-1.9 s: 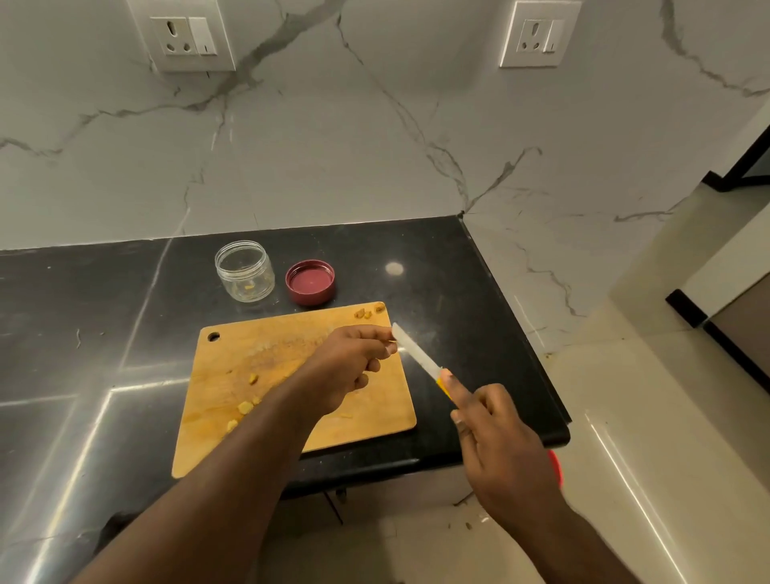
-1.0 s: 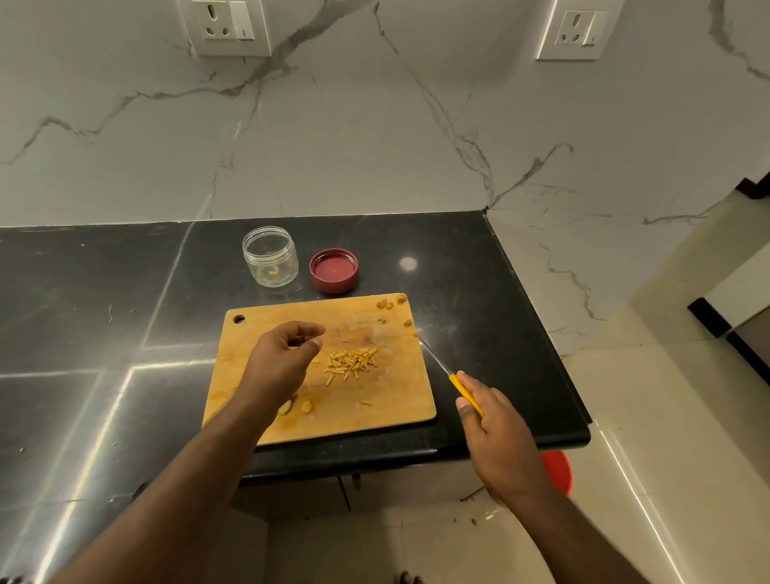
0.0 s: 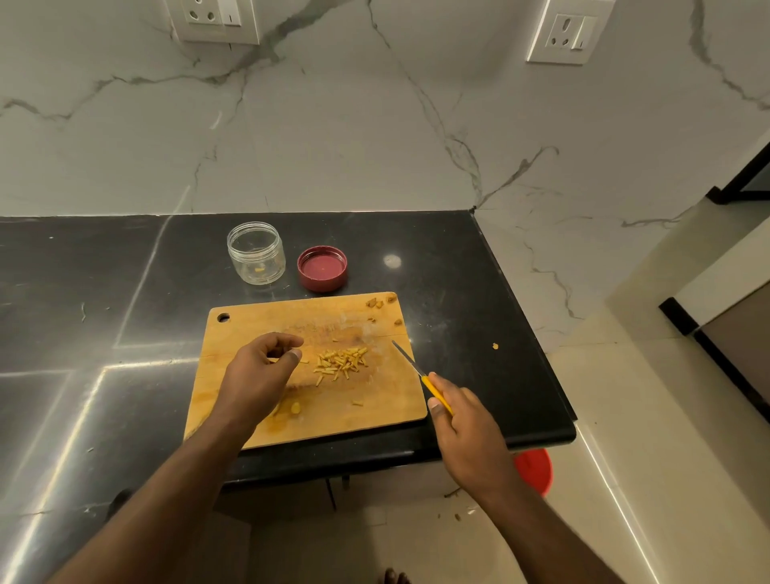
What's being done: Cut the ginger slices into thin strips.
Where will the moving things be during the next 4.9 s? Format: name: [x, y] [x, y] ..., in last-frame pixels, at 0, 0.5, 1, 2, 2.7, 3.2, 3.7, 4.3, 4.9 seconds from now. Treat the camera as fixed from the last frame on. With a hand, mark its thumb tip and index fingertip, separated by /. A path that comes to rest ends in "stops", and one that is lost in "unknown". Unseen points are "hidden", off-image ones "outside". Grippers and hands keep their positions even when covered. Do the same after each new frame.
yellow-handled knife: [423, 377] [394, 377] [358, 385] [424, 396] [413, 392] [364, 401] [330, 416] [327, 424] [322, 422]
ginger slice: [295, 408] [295, 408] [285, 402] [317, 396] [304, 398] [294, 387] stops
left hand: [294, 346]/[300, 337] [253, 373]/[258, 360] [298, 398]/[296, 383] [315, 389]/[320, 384] [300, 394]/[299, 381] [291, 384]/[285, 370] [294, 383]/[289, 378] stops
right hand: [434, 397]/[432, 368] [402, 399]/[399, 370] [369, 406]/[366, 376] [446, 408]/[430, 393] [437, 405]/[419, 386] [377, 422]/[367, 387] [336, 435]/[328, 394] [338, 453]/[327, 412] [332, 452]/[321, 408]

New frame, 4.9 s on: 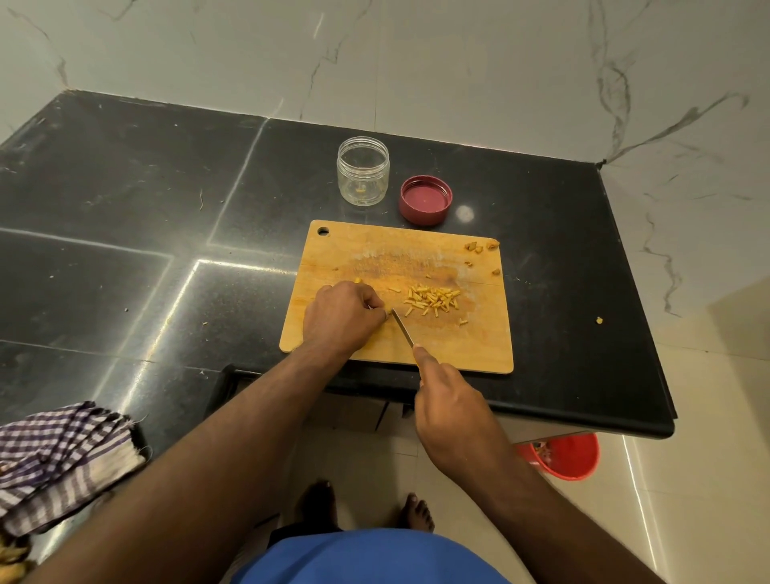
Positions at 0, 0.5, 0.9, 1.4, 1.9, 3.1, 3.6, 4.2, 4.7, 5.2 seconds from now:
yellow-handled knife: [416, 350] [410, 340] [415, 343] [416, 354] [407, 338] [415, 345] [411, 354] [405, 340] [412, 345] [412, 353]
right hand: [423, 380]/[417, 337] [415, 368]/[410, 326] [421, 371]/[416, 327] [422, 379]/[417, 336] [410, 363]/[406, 321] [419, 370]/[416, 326] [417, 380]/[412, 337] [412, 365]/[406, 325] [417, 371]/[413, 331] [421, 386]/[413, 343]

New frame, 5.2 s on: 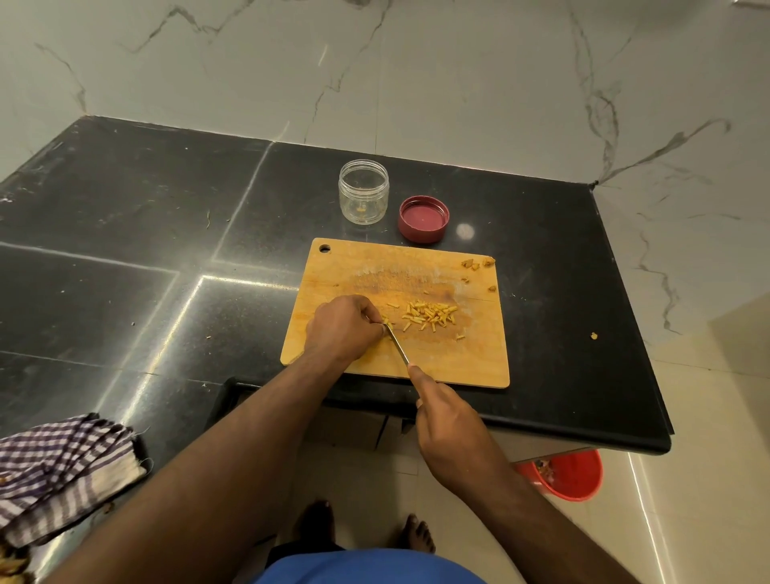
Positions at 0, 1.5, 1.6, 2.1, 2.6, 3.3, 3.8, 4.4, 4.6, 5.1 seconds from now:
yellow-handled knife: [409, 366] [431, 348] [430, 349] [444, 373] [443, 356] [429, 343] [427, 351] [446, 353] [444, 357] [430, 351]
ginger slice: hidden hidden hidden [355, 340] [355, 340] [355, 340] [355, 339] [393, 318] [388, 316] [394, 321]
left hand: [385, 324]/[379, 322] [374, 317]/[407, 307] [373, 315]/[398, 296] [337, 309]/[348, 294] [337, 317]/[343, 305] [338, 320]/[342, 307] [357, 336]/[351, 328] [386, 311]/[397, 306] [385, 305]/[387, 296] [391, 313]/[390, 308]
right hand: [418, 399]/[411, 356] [445, 376]/[431, 336] [445, 379]/[430, 339] [452, 391]/[443, 357] [447, 379]/[441, 345] [435, 363]/[430, 330] [434, 370]/[430, 337] [450, 377]/[449, 344] [453, 379]/[450, 346] [435, 371]/[433, 332]

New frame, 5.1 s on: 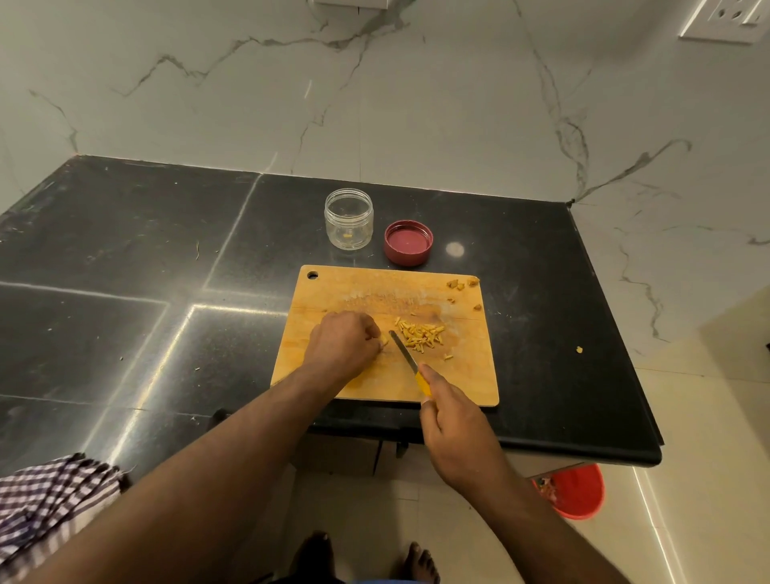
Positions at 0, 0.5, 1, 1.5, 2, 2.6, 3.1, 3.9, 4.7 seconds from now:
yellow-handled knife: [417, 373] [407, 365] [419, 374] [402, 363] [405, 365] [411, 375] [399, 365] [399, 370] [402, 381]
right hand: [423, 394]/[420, 355] [410, 388]/[405, 349] [425, 401]/[421, 359] [407, 390]/[400, 351] [408, 390]/[405, 348] [414, 403]/[411, 360] [403, 395]/[398, 355] [403, 401]/[398, 361] [406, 411]/[403, 369]

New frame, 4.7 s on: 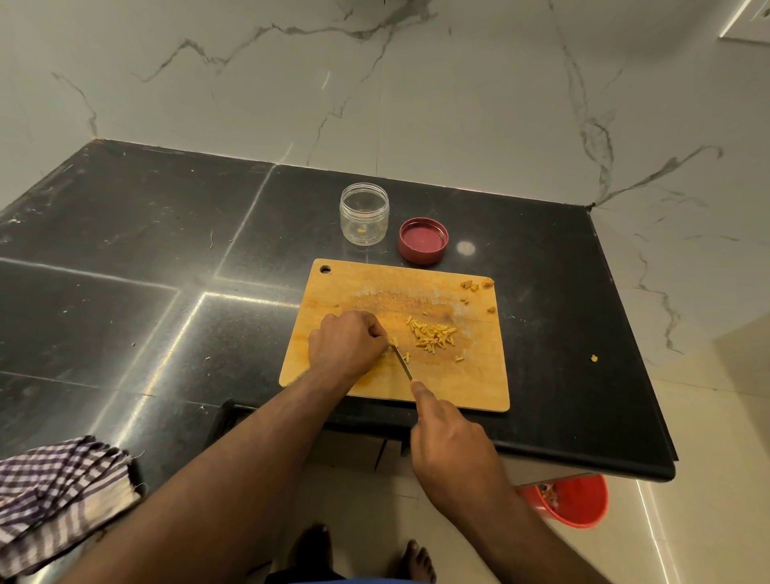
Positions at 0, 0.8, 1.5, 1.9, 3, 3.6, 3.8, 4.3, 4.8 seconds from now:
yellow-handled knife: [413, 382] [415, 388] [415, 389] [406, 366] [443, 373] [443, 388] [436, 384] [460, 355] [443, 376]
ginger slice: hidden hidden hidden hidden [347, 343] [347, 343] [346, 342] [343, 337] [373, 342]
left hand: [385, 335]/[381, 339] [381, 335]/[379, 337] [379, 336]/[379, 339] [381, 335]/[380, 341] [341, 338]/[346, 325] [336, 336]/[336, 321] [346, 342]/[342, 327] [343, 334]/[339, 329] [376, 337]/[375, 330]
right hand: [416, 413]/[414, 370] [419, 416]/[417, 372] [419, 414]/[416, 373] [410, 389]/[408, 352] [445, 412]/[439, 370] [452, 415]/[446, 372] [444, 410]/[438, 367] [463, 390]/[460, 345] [449, 411]/[443, 369]

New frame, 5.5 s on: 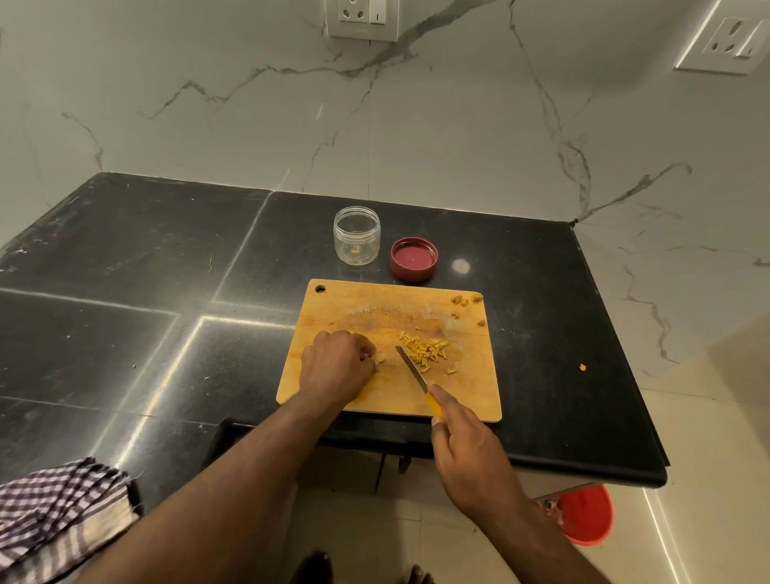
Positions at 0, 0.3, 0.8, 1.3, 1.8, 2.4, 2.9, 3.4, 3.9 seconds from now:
yellow-handled knife: [427, 391] [416, 388] [405, 387] [407, 382] [413, 391] [405, 391] [401, 380] [409, 394] [399, 388]
right hand: [433, 414]/[429, 372] [420, 412]/[418, 369] [409, 417]/[406, 374] [410, 406]/[407, 365] [416, 418]/[414, 375] [407, 418]/[403, 378] [403, 404]/[401, 365] [410, 420]/[409, 377] [403, 418]/[399, 377]

